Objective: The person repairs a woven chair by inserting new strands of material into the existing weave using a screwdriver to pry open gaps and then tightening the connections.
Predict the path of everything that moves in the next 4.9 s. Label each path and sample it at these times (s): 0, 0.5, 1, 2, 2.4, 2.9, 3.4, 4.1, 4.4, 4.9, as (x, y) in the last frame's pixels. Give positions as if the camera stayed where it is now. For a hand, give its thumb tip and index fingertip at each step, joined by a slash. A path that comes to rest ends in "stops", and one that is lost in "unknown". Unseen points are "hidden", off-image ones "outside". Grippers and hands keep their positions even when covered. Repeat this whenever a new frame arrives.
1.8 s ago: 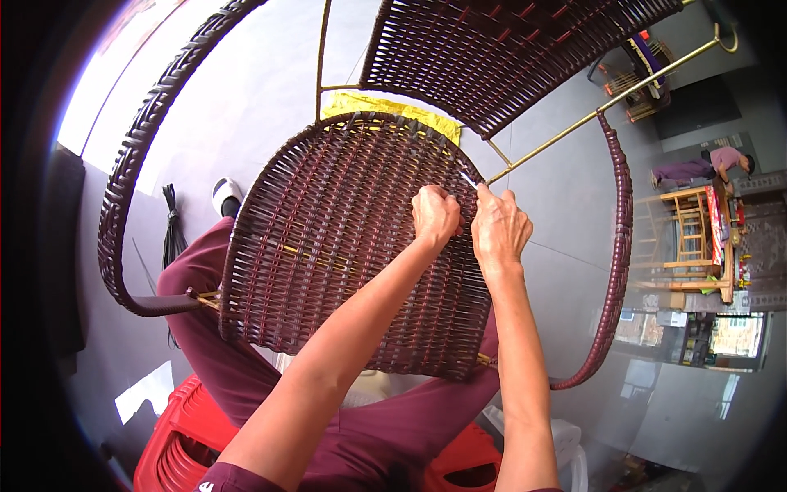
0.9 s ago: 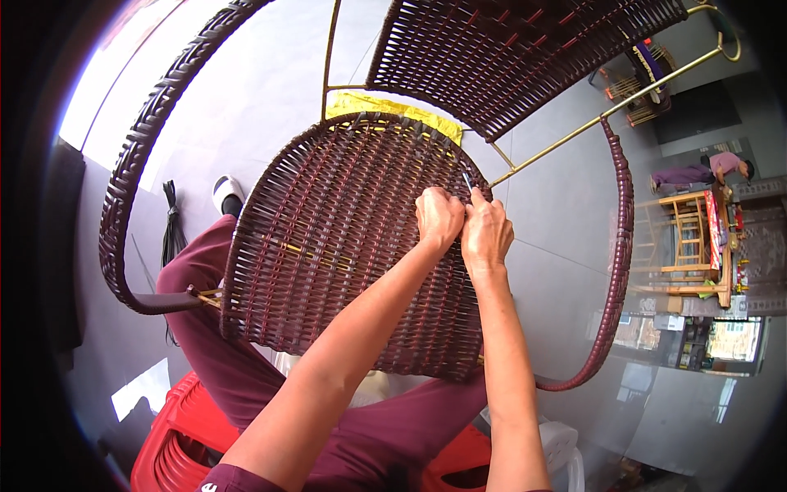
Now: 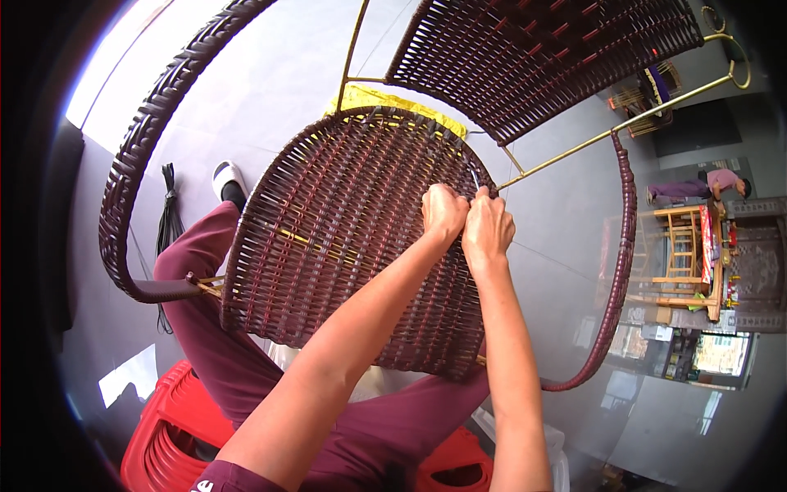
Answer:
yellow-handled screwdriver: (476, 181) (476, 158) (475, 133) (502, 201) (466, 262) (461, 259) (459, 281) stops
right hand: (476, 202)/(484, 201) (498, 172)/(495, 174) (496, 171)/(496, 173) (500, 213)/(495, 223) (456, 276)/(470, 262) (447, 268)/(464, 254) (497, 230)/(502, 225) (467, 157)/(458, 158) (470, 165)/(459, 159) (472, 166)/(460, 157)

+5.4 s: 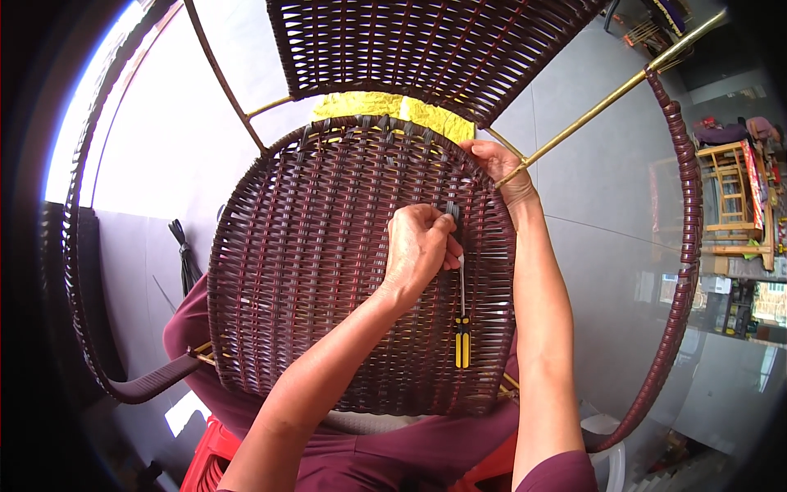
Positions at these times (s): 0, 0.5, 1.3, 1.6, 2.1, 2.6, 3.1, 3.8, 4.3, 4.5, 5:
dark weaving strand: (454, 212) (453, 211) (454, 211) (453, 210) (450, 209) (461, 146) (464, 131) (458, 134) (459, 135) (461, 135) (477, 131)
left hand: (447, 217)/(452, 232) (446, 217)/(452, 231) (450, 217)/(453, 230) (455, 217)/(455, 227) (460, 220)/(456, 236) (460, 220)/(446, 221) (456, 210)/(444, 218) (442, 217)/(444, 206) (438, 242)/(454, 207) (444, 232)/(456, 207) (443, 227)/(454, 205)
right hand: (474, 148)/(458, 146) (467, 158)/(452, 149) (458, 154)/(448, 148) (456, 148)/(448, 146) (467, 138)/(452, 137) (464, 128)/(458, 134) (455, 135)/(441, 131) (458, 102)/(453, 118) (470, 93)/(463, 107) (472, 98)/(467, 103) (483, 121)/(473, 123)

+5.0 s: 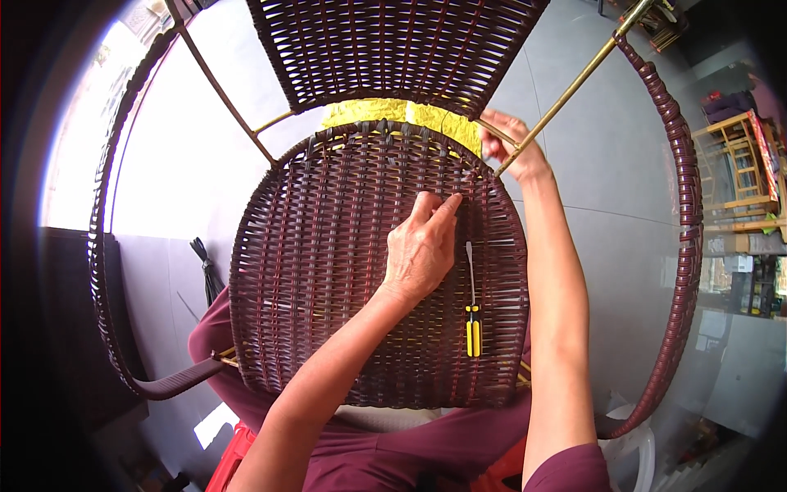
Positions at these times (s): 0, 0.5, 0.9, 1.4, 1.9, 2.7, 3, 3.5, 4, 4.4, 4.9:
dark weaving strand: (477, 125) (485, 97) (482, 97) (485, 104) (491, 98) stops
left hand: (450, 220)/(458, 198) (434, 175)/(450, 159) (428, 185)/(449, 161) (437, 183)/(448, 157) stops
right hand: (482, 115)/(472, 118) (469, 180)/(456, 170) (461, 174)/(452, 168) (466, 173)/(459, 166) (462, 166)/(452, 161) (466, 165)/(455, 156) (462, 162)/(455, 154) (460, 161)/(459, 156) (454, 156)/(454, 153) stops

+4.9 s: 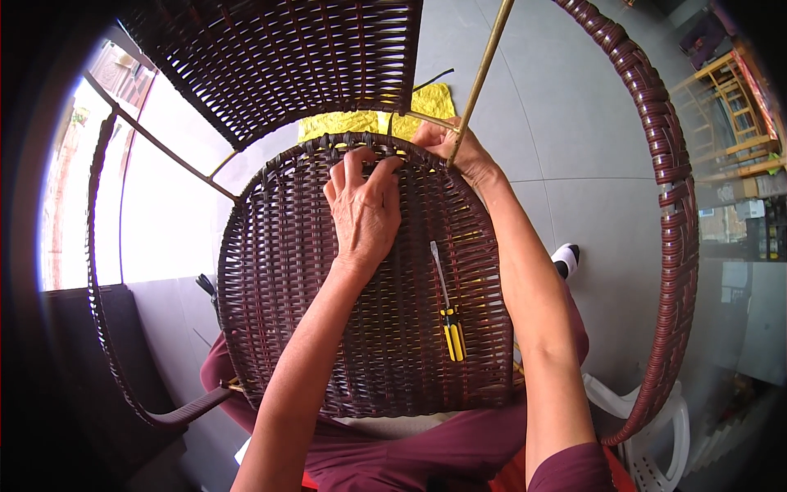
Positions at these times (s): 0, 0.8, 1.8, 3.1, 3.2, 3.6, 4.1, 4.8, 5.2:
left hand: (390, 178)/(396, 162) (391, 178)/(396, 162) (395, 185)/(398, 163) (392, 194)/(397, 162) unknown
right hand: (408, 155)/(411, 150) (413, 158)/(413, 157) (414, 155)/(412, 154) (410, 149)/(408, 146) (411, 150)/(409, 147) (411, 152)/(408, 149) (411, 151)/(408, 149) (411, 149)/(404, 147) (412, 147)/(402, 133)

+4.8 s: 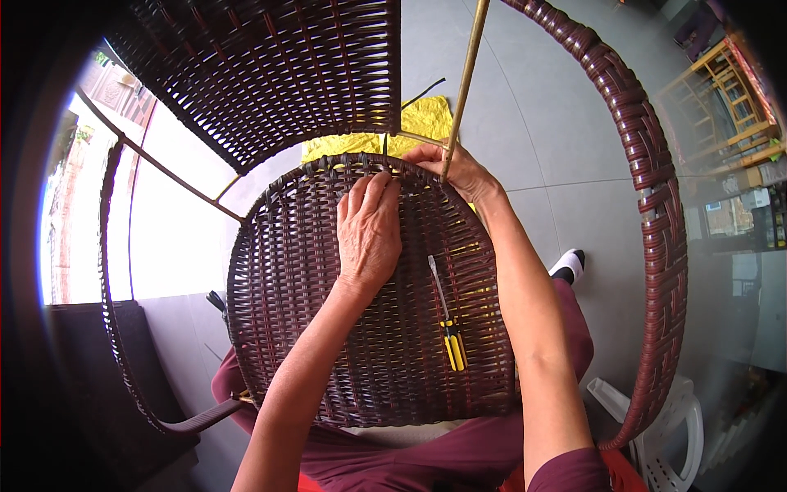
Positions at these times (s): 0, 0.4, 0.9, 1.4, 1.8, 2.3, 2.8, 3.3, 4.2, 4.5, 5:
dark weaving strand: (423, 93) (421, 97) (391, 156) (410, 148) (406, 138) (400, 142) (403, 135) (412, 223) (408, 190) (403, 200) (395, 186)
left hand: (392, 203)/(394, 182) (393, 182)/(393, 168) (335, 147)/(339, 141) (383, 136)/(393, 131) (408, 233)/(382, 187) unknown
right hand: (408, 166)/(401, 164) (407, 165)/(398, 151) (478, 147)/(473, 142) (394, 163)/(395, 160) (430, 140)/(411, 165) (428, 138)/(416, 169) (386, 85)/(392, 97) (423, 239)/(421, 248) (419, 170)/(416, 191) (411, 170)/(409, 187) (409, 150)/(405, 170)

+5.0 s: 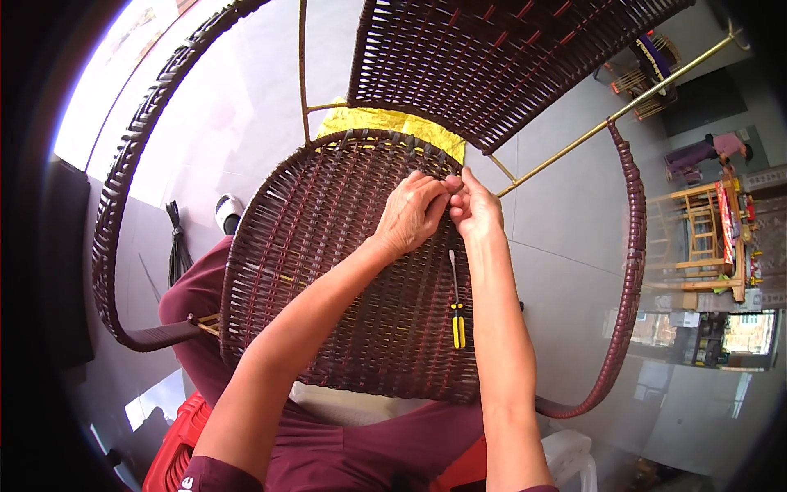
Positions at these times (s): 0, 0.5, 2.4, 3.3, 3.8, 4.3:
dark weaving strand: (448, 187) (457, 178) (471, 164) (480, 167) (475, 161) (475, 161)
left hand: (444, 199)/(443, 198) (450, 180)/(440, 187) (431, 165)/(435, 140) (458, 149)/(450, 145) (410, 208)/(404, 176) (110, 372)/(115, 339)
right hand: (467, 166)/(453, 179) (498, 191)/(494, 189) (504, 141)/(499, 146) (520, 148)/(513, 148) (503, 249)/(525, 239) (637, 388)/(661, 371)

